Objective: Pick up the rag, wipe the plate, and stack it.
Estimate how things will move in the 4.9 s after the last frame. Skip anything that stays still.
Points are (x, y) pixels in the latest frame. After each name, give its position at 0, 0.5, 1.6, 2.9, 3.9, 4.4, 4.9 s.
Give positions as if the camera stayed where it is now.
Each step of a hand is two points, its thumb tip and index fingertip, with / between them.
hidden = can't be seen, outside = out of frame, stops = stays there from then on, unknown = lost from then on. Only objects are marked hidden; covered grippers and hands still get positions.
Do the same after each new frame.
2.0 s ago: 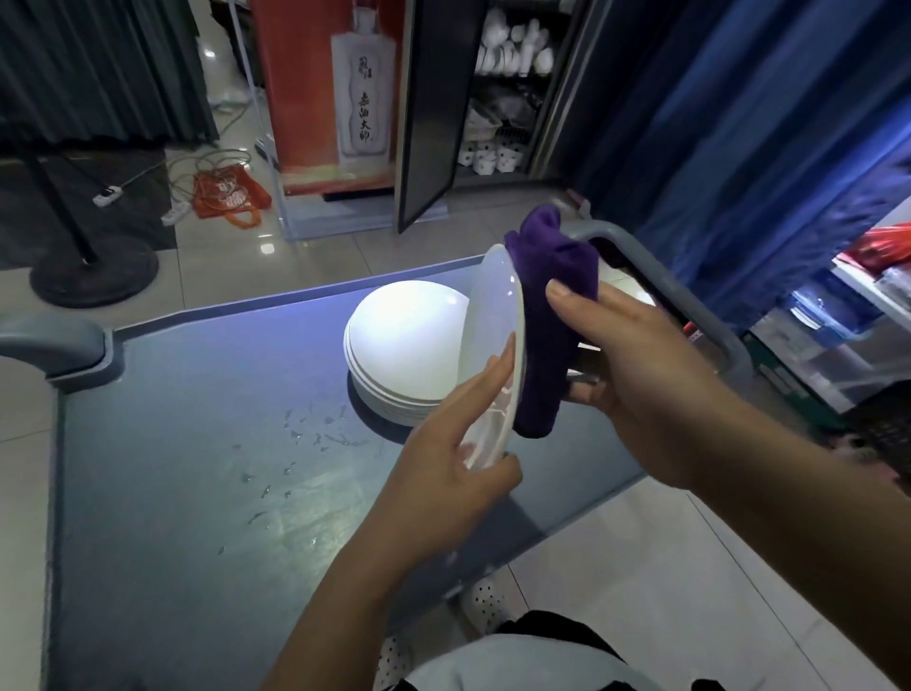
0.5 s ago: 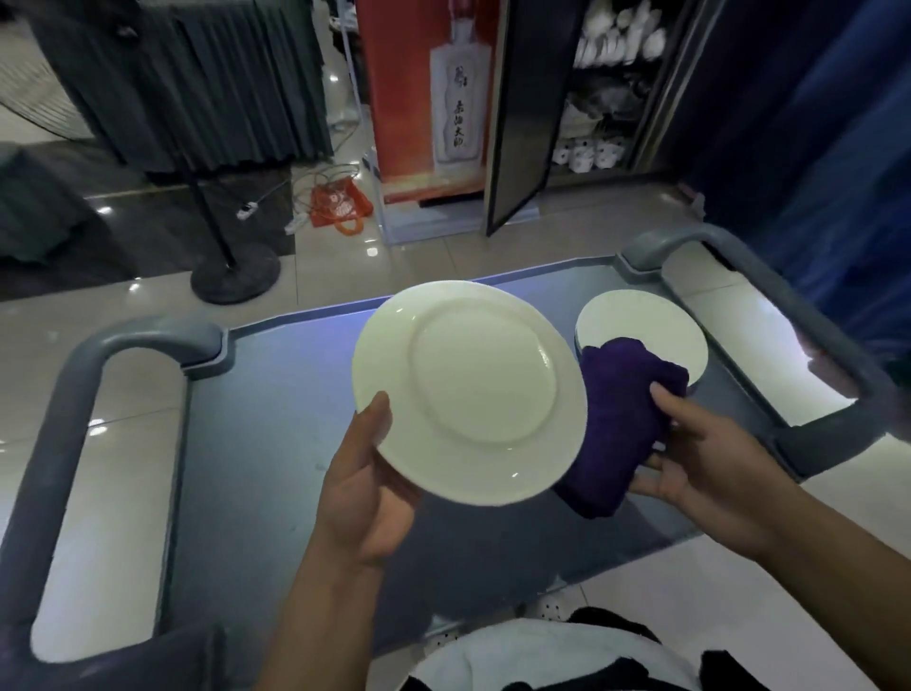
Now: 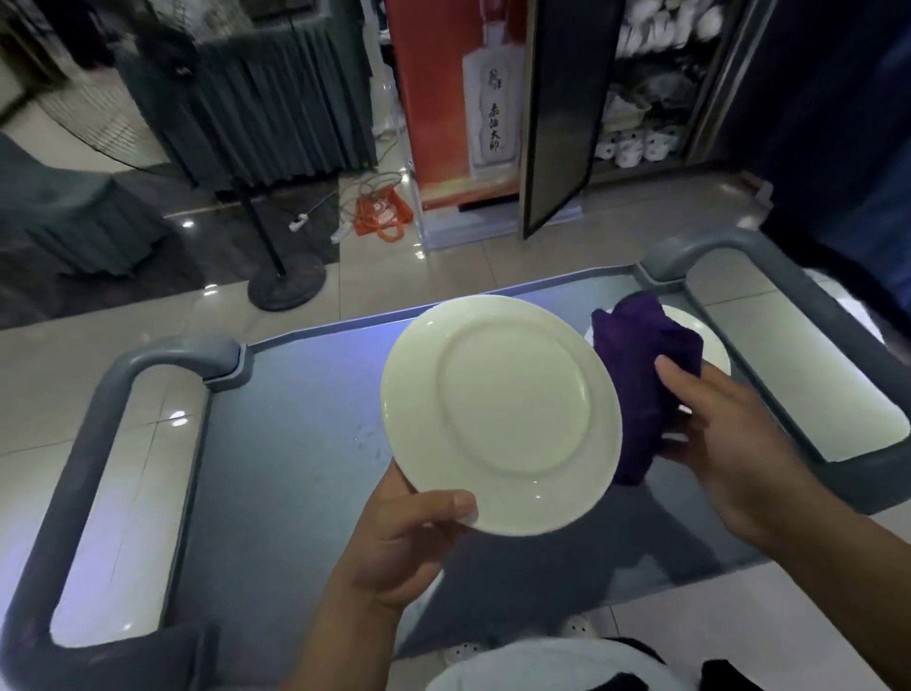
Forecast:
white round plate: (501, 415) (561, 437) (478, 371) (496, 395) (622, 419) (652, 431) (678, 422)
purple rag with black trim: (643, 378) (519, 337) (637, 428) (570, 466) (675, 427) (748, 492) (724, 291)
left hand: (483, 523)/(486, 433) (507, 461)/(536, 420) (493, 443)/(466, 361) (463, 409)/(513, 394) (581, 392)/(600, 381) (630, 481)/(592, 417) (642, 496)/(615, 417)
right hand: (655, 358)/(634, 332) (560, 386)/(486, 360) (675, 386)/(635, 372) (574, 554)/(521, 476) (712, 474)/(667, 410) (736, 450)/(702, 422) (710, 343)/(682, 289)

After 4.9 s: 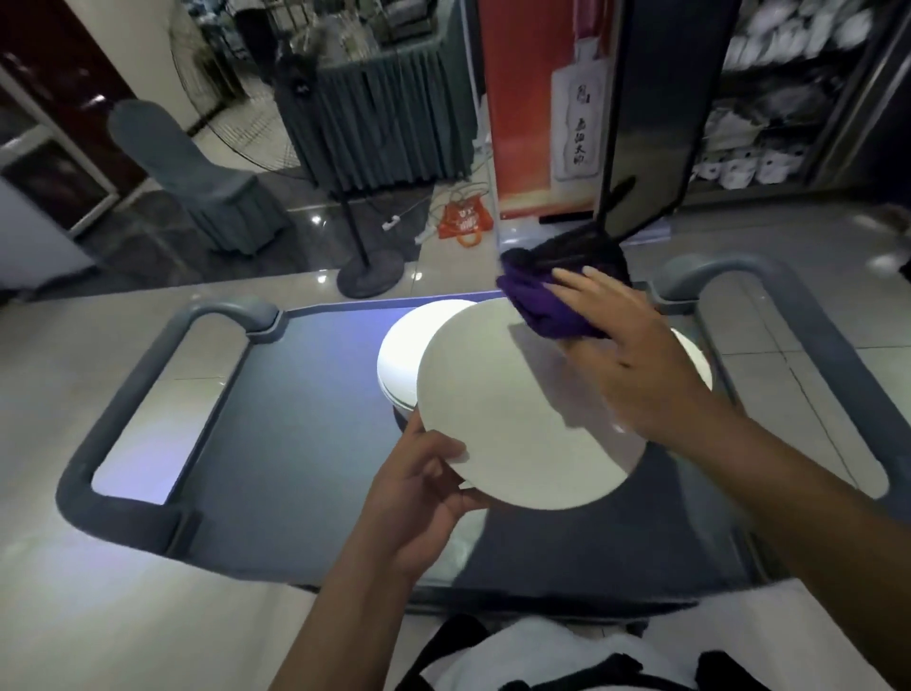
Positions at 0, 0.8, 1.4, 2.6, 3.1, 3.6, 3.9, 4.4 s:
white round plate: (530, 405) (524, 376) (577, 373) (427, 427) (505, 445) (593, 442) (634, 380) (637, 373)
purple rag with black trim: (561, 282) (626, 450) (541, 429) (595, 527) (594, 551) stops
left hand: (468, 457)/(480, 392) (504, 442)/(481, 347) (552, 464)/(539, 366) (395, 473)/(384, 425) (444, 472)/(451, 425) (526, 444)/(524, 419) (558, 404)/(581, 383) (564, 406)/(573, 394)
right hand: (565, 334)/(541, 279) (651, 382)/(631, 375) (547, 465)/(512, 423) (538, 611)/(543, 542) (637, 428)/(626, 423) (699, 415)/(681, 434) (723, 355)/(710, 365) (704, 340)/(701, 349)

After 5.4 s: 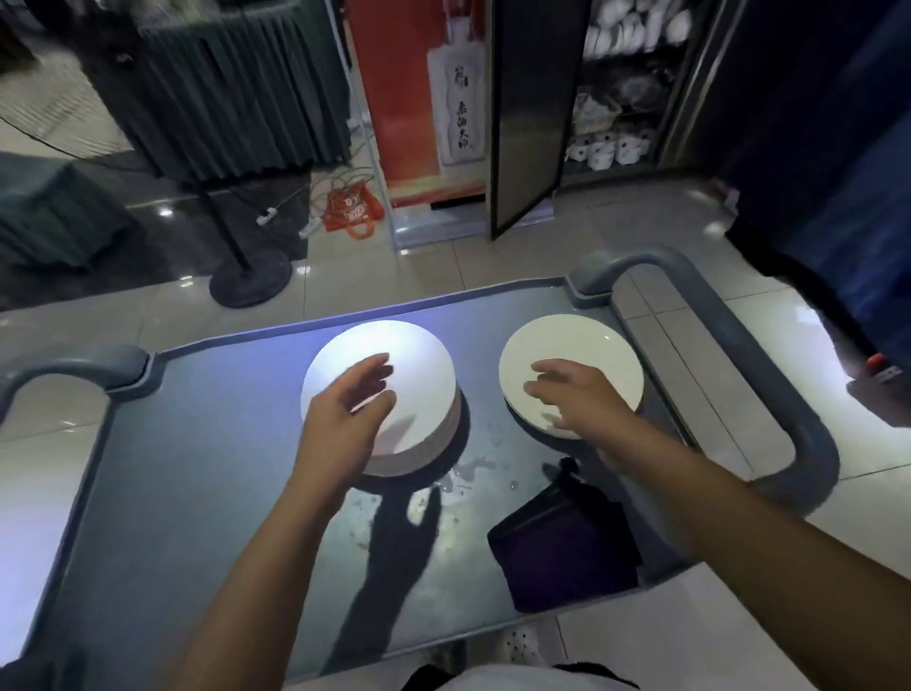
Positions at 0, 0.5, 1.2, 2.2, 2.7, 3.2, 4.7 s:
white round plate: (382, 385) (370, 389) (368, 382) (358, 444) (280, 354) (312, 348) (366, 266)
purple rag with black trim: (564, 547) (564, 547) (564, 547) (564, 547) (567, 534) (562, 536) (483, 193)
left hand: (384, 393)/(386, 358) (311, 416)/(289, 392) (308, 414)/(293, 369) (320, 510)/(302, 437) (270, 383)/(224, 319) (281, 392)/(250, 318) (324, 333)/(296, 232)
right hand: (522, 386)/(526, 369) (433, 379)/(433, 387) (432, 391)/(438, 376) (520, 492)/(515, 471) (566, 657)/(546, 579) (586, 621)/(555, 559) (423, 141)/(385, 131)

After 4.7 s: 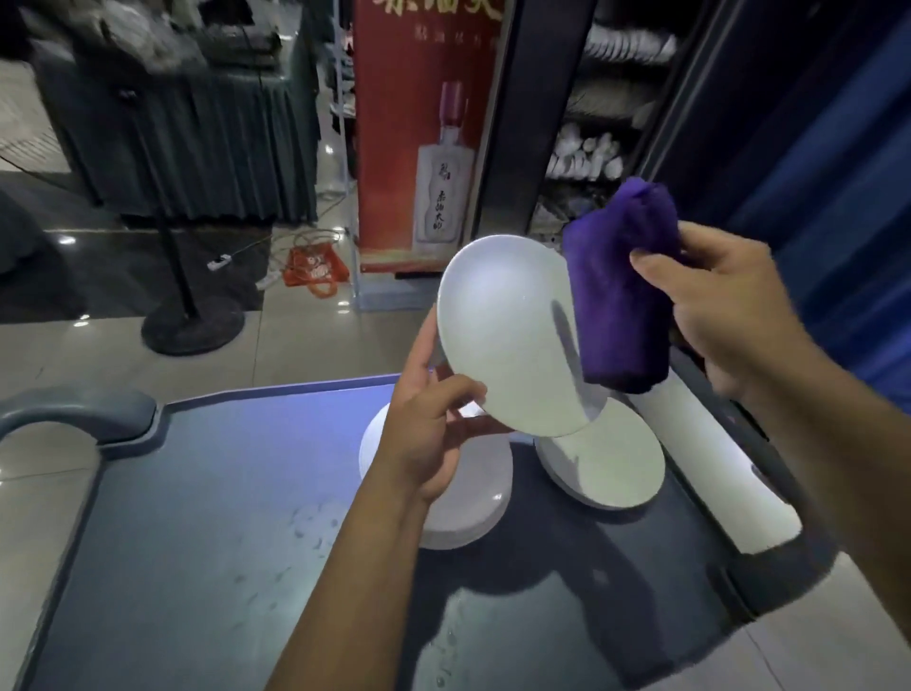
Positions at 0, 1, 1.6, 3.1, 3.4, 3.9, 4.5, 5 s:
white round plate: (520, 336) (481, 325) (456, 351) (428, 366) (395, 369) (479, 419) (403, 401) (428, 409)
purple rag with black trim: (622, 288) (456, 391) (568, 460) (507, 437) (586, 503) (424, 348) (479, 376) (550, 513)
left hand: (479, 394)/(460, 299) (442, 435)/(441, 335) (399, 413)/(372, 327) (370, 428)/(347, 346) (337, 439)/(314, 344) (388, 470)/(383, 359) (353, 449)/(323, 356) (397, 451)/(354, 381)
right hand: (633, 248)/(618, 238) (466, 367)/(428, 356) (575, 427)/(527, 405) (502, 497)/(462, 437) (622, 443)/(584, 433) (403, 424)/(361, 332) (473, 418)/(445, 369) (587, 464)/(539, 463)

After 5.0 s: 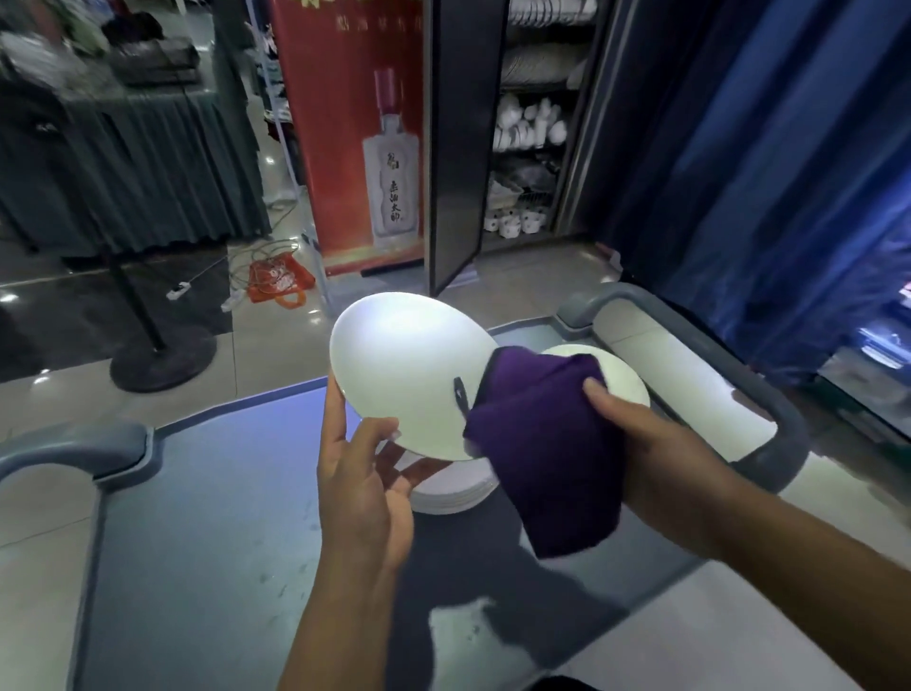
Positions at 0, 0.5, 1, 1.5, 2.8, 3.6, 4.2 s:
white round plate: (420, 376) (551, 390) (591, 413) (596, 422) (601, 417) (585, 449) (605, 428)
purple rag with black trim: (549, 445) (598, 412) (618, 451) (628, 458) (674, 430) (643, 473) (641, 392)
left hand: (398, 420)/(344, 363) (523, 437)/(493, 363) (570, 477)/(537, 382) (579, 497)/(538, 401) (596, 488)/(557, 396) (592, 497)/(534, 440) (529, 391)/(517, 377)
right hand: (574, 390)/(531, 401) (599, 460)/(556, 412) (607, 435)/(585, 388) (613, 432)/(596, 423) (663, 485)/(603, 406) (666, 527)/(613, 486) (637, 424)/(622, 405)

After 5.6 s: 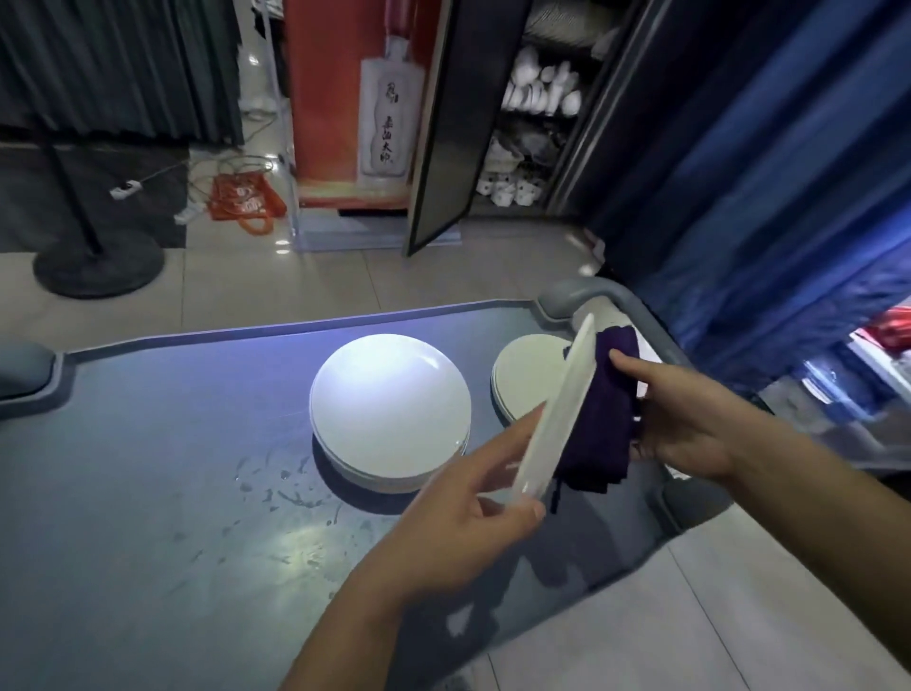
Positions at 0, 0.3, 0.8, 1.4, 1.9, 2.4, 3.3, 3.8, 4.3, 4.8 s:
white round plate: (557, 413) (548, 416) (509, 394) (521, 395) (516, 376) (588, 434) (474, 404) (495, 401) (511, 415) (527, 404)
purple rag with black trim: (601, 413) (597, 380) (541, 376) (568, 470) (642, 438) (557, 305) (560, 417) (617, 408) (551, 410) (662, 388)
left hand: (550, 495)/(559, 401) (548, 495)/(552, 403) (541, 468)/(520, 371) (518, 428)/(504, 396) (446, 381)/(487, 336) (518, 451)/(525, 391) (489, 470)/(431, 364) (496, 458)/(468, 366) (520, 470)/(504, 383) (502, 436)/(474, 376)
right hand: (601, 355)/(581, 374) (595, 328)/(571, 335) (537, 400)/(515, 362) (592, 532)/(538, 482) (647, 455)/(638, 410) (597, 353)/(542, 301) (558, 435)/(554, 388) (615, 380)/(595, 373) (552, 459)/(515, 416) (667, 373)/(655, 343)

